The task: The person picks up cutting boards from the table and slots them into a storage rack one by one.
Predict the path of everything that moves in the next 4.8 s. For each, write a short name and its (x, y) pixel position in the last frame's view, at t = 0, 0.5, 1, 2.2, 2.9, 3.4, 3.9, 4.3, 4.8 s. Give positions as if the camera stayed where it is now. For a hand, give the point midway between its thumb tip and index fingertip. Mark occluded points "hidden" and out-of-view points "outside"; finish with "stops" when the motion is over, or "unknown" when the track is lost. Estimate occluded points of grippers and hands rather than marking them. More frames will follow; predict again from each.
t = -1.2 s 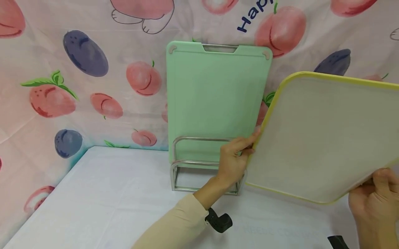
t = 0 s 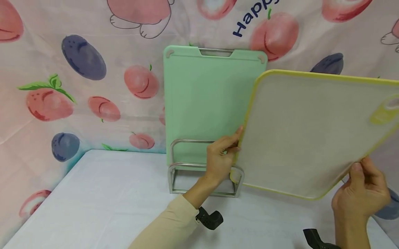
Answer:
white cutting board with yellow rim: (309, 136) (306, 134) (302, 133) (289, 130) (281, 128) (276, 127) (270, 127) (266, 127) (261, 127)
left hand: (243, 138) (240, 138) (236, 138) (227, 137) (220, 138) (215, 138) (211, 139) (206, 138) (201, 138)
right hand: (358, 158) (356, 153) (355, 155) (342, 153) (334, 152) (329, 151) (324, 150) (319, 150) (314, 151)

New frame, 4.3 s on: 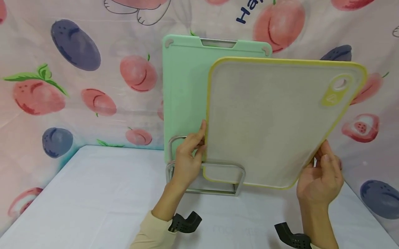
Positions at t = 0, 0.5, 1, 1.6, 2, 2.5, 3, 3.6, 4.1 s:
white cutting board with yellow rim: (271, 123) (266, 123) (260, 122) (252, 121) (246, 122) (242, 121) (235, 121) (228, 120) (222, 120)
left hand: (208, 135) (202, 135) (198, 134) (191, 134) (185, 133) (181, 132) (175, 131) (168, 131) (164, 132)
right hand: (326, 148) (320, 149) (315, 149) (306, 149) (301, 148) (296, 148) (289, 148) (282, 149) (276, 149)

